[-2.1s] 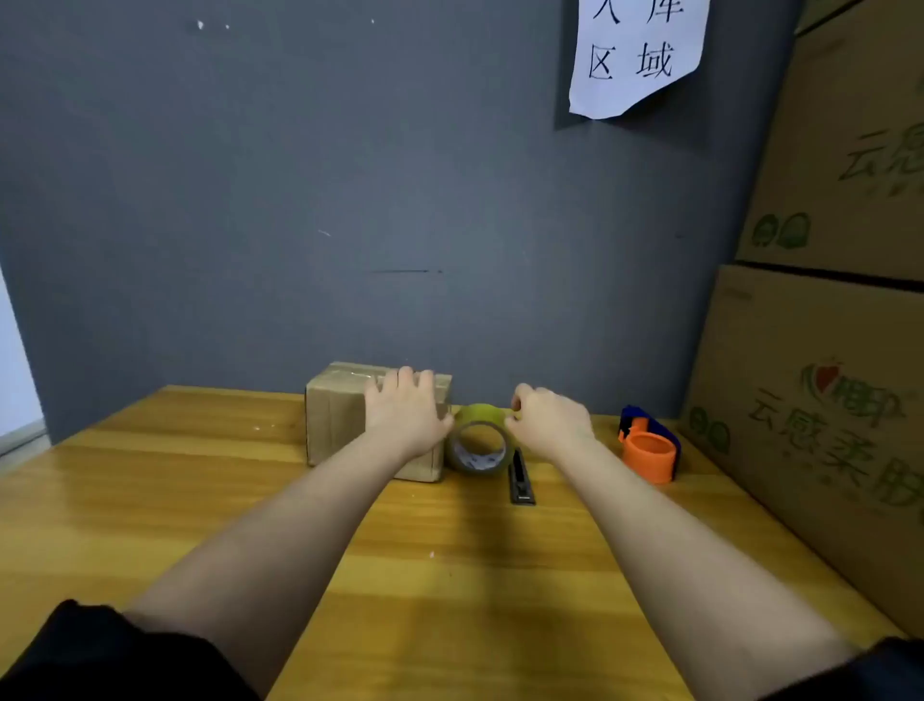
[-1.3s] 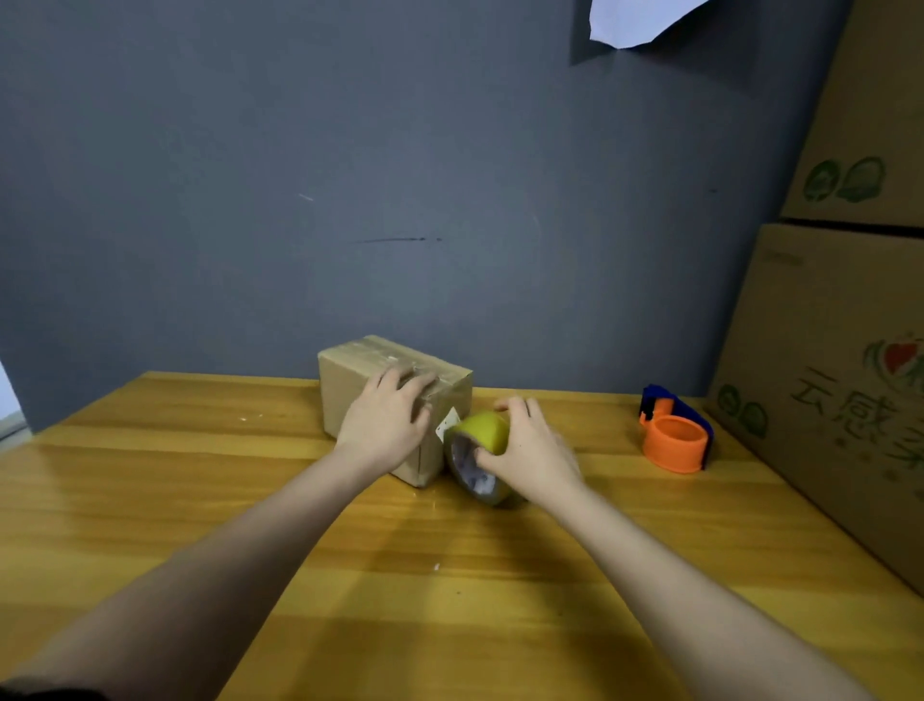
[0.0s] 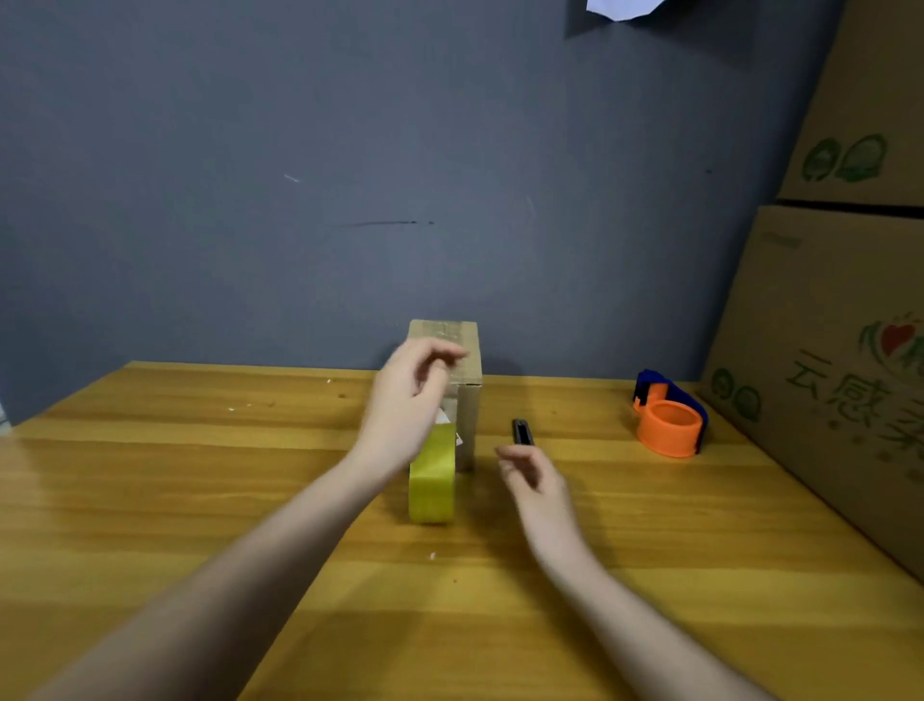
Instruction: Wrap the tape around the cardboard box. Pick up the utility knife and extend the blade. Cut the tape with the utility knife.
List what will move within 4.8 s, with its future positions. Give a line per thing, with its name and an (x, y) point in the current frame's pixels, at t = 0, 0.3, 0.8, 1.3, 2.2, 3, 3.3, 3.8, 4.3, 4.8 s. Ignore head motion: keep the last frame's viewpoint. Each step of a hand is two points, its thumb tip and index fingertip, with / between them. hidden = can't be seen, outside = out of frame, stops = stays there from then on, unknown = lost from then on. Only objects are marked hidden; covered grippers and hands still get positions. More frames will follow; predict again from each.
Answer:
black utility knife: (523, 437) (523, 437) (545, 459) (555, 437) (550, 460) (561, 468) (561, 467) (572, 454) (511, 442) (481, 418)
left hand: (439, 359)/(466, 351) (548, 457)/(546, 439) (533, 453)/(540, 454) (541, 467)/(553, 452) (530, 452)/(546, 452) (537, 461)/(554, 463) (537, 463)/(557, 458) (557, 461)/(569, 436) (423, 406)/(405, 358) (447, 432)/(402, 356)
right hand: (501, 465)/(492, 449) (552, 457)/(541, 444) (538, 475)/(531, 458) (533, 491)/(532, 472) (529, 491)/(517, 484) (544, 470)/(545, 510) (545, 472)/(539, 490) (555, 461)/(545, 476) (515, 441)/(505, 462) (501, 427)/(500, 441)

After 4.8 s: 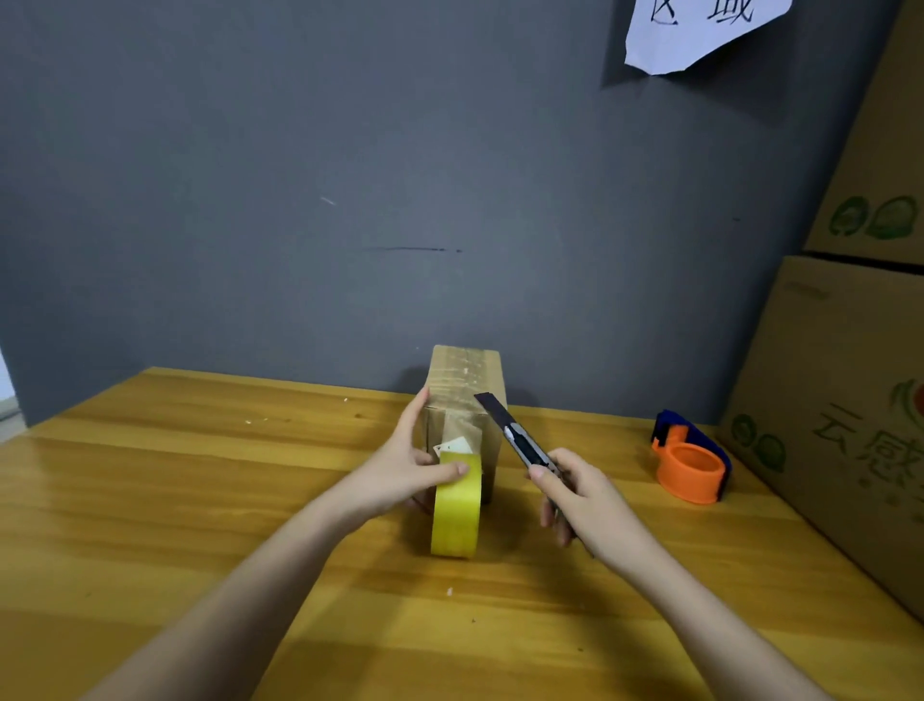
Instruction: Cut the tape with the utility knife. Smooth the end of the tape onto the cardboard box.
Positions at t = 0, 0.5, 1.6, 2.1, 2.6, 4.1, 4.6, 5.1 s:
small cardboard box: (465, 415) (465, 415) (465, 415) (465, 415) (465, 415) (465, 420) (471, 444) (473, 465)
yellowish tape roll: (458, 504) (459, 505) (456, 518) (544, 517) (585, 519) (598, 532) stops
black utility knife: (534, 458) (516, 463) (581, 488) (647, 535) (686, 549) (702, 578) stops
left hand: (473, 464)/(430, 382) (473, 469)/(428, 383) (469, 499)/(435, 412) (573, 494)/(565, 475) (655, 552)/(628, 553) (441, 392)/(457, 375) (449, 418)/(471, 405) (467, 452)/(474, 419)
right hand: (529, 463)/(526, 476) (516, 475)/(526, 453) (578, 495)/(587, 489) (628, 539)/(633, 509) (683, 550)/(694, 529) (467, 421)/(453, 440) (481, 447)/(470, 458) (484, 489)/(473, 513)

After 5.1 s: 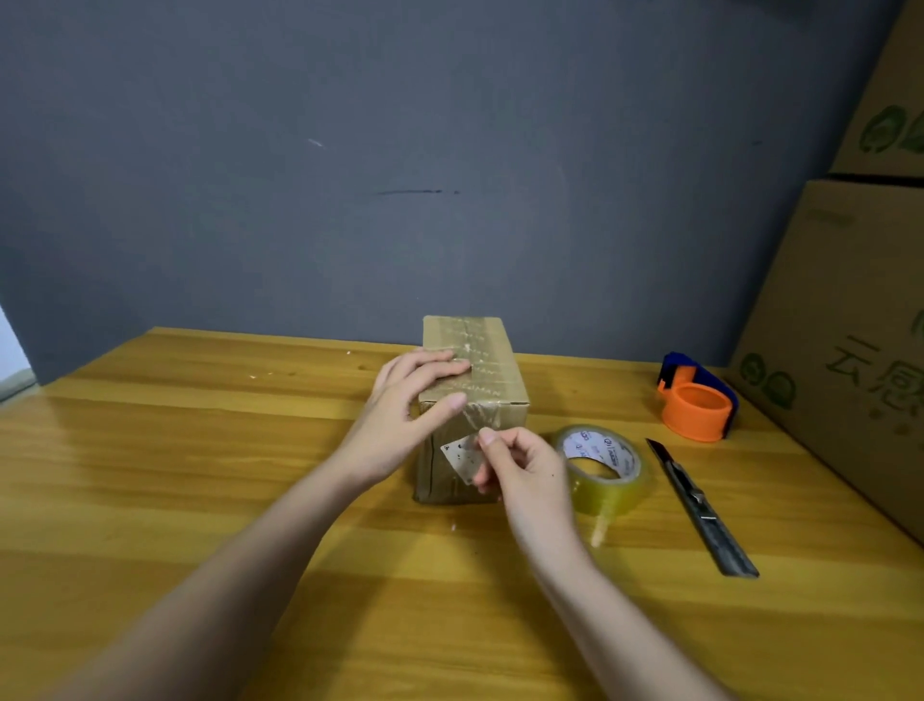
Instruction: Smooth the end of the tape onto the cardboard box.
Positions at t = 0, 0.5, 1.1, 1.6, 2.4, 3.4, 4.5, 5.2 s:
left hand: (464, 392)/(472, 361) (470, 413)/(471, 360) (480, 413)/(467, 362) (483, 420)/(459, 361) (468, 403)/(452, 364) (456, 396)/(452, 362) (474, 432)/(452, 365) (480, 448)/(452, 360)
right hand: (483, 428)/(473, 452) (479, 430)/(483, 472) (479, 400)/(486, 364) (486, 408)/(493, 366) (485, 397)/(494, 372) (473, 406)/(496, 372) (484, 420)/(499, 373) (478, 442)/(502, 372)

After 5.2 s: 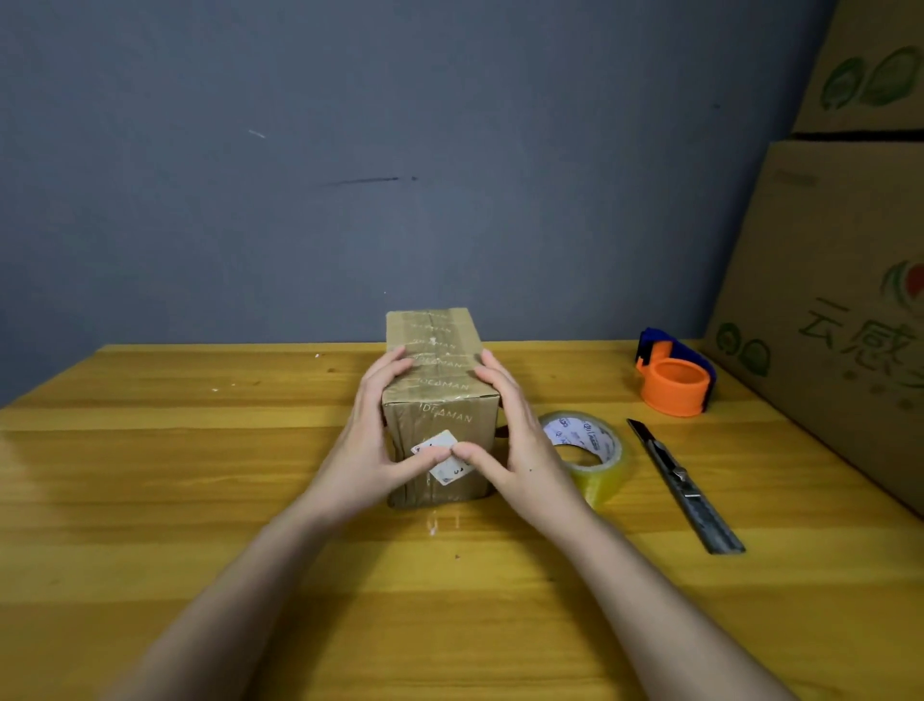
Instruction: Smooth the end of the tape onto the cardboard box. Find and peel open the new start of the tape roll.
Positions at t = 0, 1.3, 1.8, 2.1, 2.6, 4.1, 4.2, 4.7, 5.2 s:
small cardboard box: (439, 405) (428, 380) stops
yellowish tape roll: (580, 457) (583, 459) (584, 430) (579, 429) (561, 440) (549, 439) stops
left hand: (452, 447)/(416, 356) (614, 515)/(584, 459) (596, 455)/(583, 439) (591, 458)/(578, 441) (576, 454)/(567, 436) (529, 424)/(571, 434) (532, 428)/(569, 430) (537, 426)/(575, 423) (536, 423)/(576, 418)
right hand: (450, 441)/(470, 365) (636, 400)/(620, 395) (585, 421)/(591, 378) (590, 422)/(590, 376) (570, 427)/(573, 418) (538, 487)/(563, 390) stops

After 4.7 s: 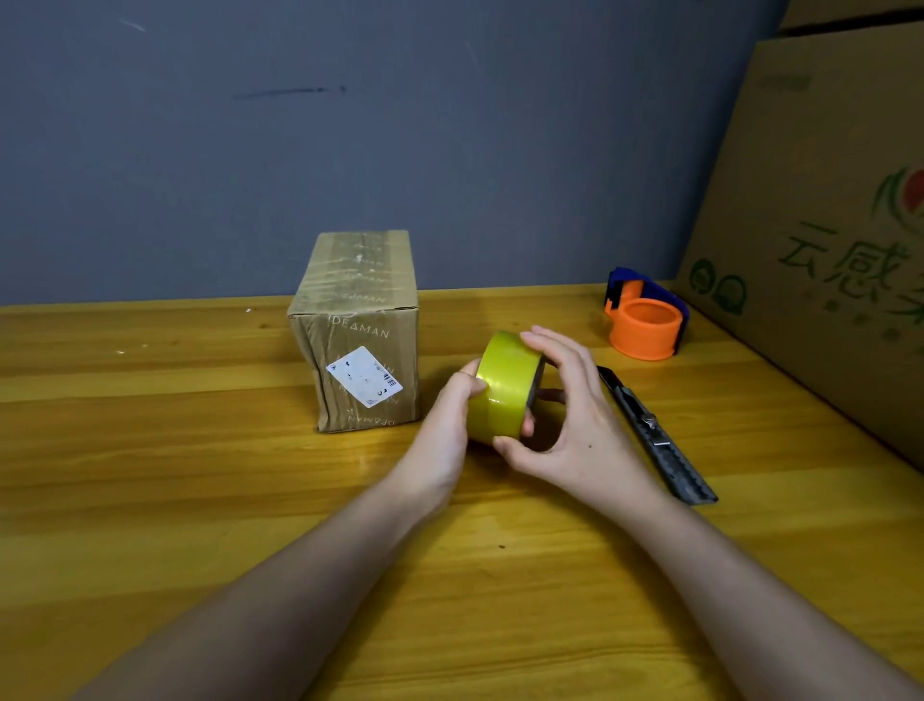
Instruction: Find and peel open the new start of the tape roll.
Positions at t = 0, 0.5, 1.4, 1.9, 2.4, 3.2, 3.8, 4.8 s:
left hand: (488, 374)/(531, 369) (487, 371)/(533, 363) (490, 379)/(532, 362) (514, 401)/(529, 368) (544, 408)/(535, 378) (536, 418)/(530, 378) (535, 399)/(522, 382) (544, 384)/(541, 412)
right hand: (494, 441)/(521, 332) (493, 440)/(520, 331) (498, 438)/(525, 330) (511, 409)/(535, 320) (528, 375)/(532, 367) (533, 373)/(535, 373) (534, 383)/(534, 355) (556, 358)/(563, 365)

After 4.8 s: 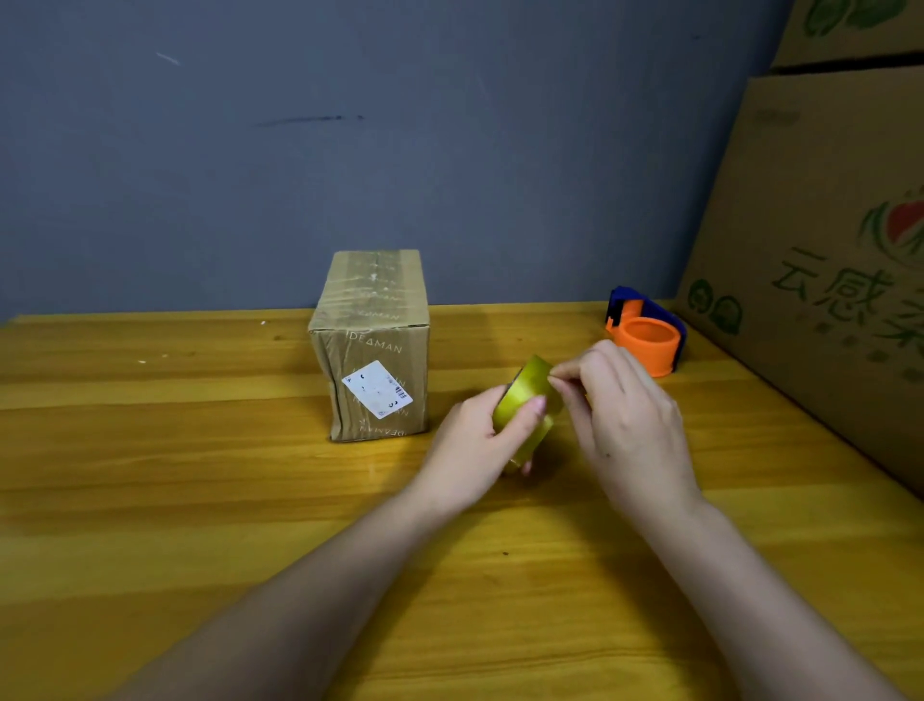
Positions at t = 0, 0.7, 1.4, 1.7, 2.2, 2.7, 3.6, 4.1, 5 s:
yellowish tape roll: (525, 408) (533, 428) (501, 436) (504, 440) (520, 450) (506, 466) stops
left hand: (546, 399)/(543, 425) (551, 415)/(544, 433) (523, 400)/(517, 429) (528, 379)/(527, 406) (542, 418)/(534, 436) (522, 385)/(501, 411) (519, 295)/(521, 298) (527, 286)/(520, 309) (514, 292)/(528, 318)
right hand: (558, 375)/(564, 381) (566, 343)/(579, 345) (543, 333)/(556, 327) (526, 304)/(539, 302) (547, 292)/(559, 291) (521, 281)/(534, 281) (539, 301)/(558, 275) (561, 308)/(561, 311) (554, 315)/(545, 294)

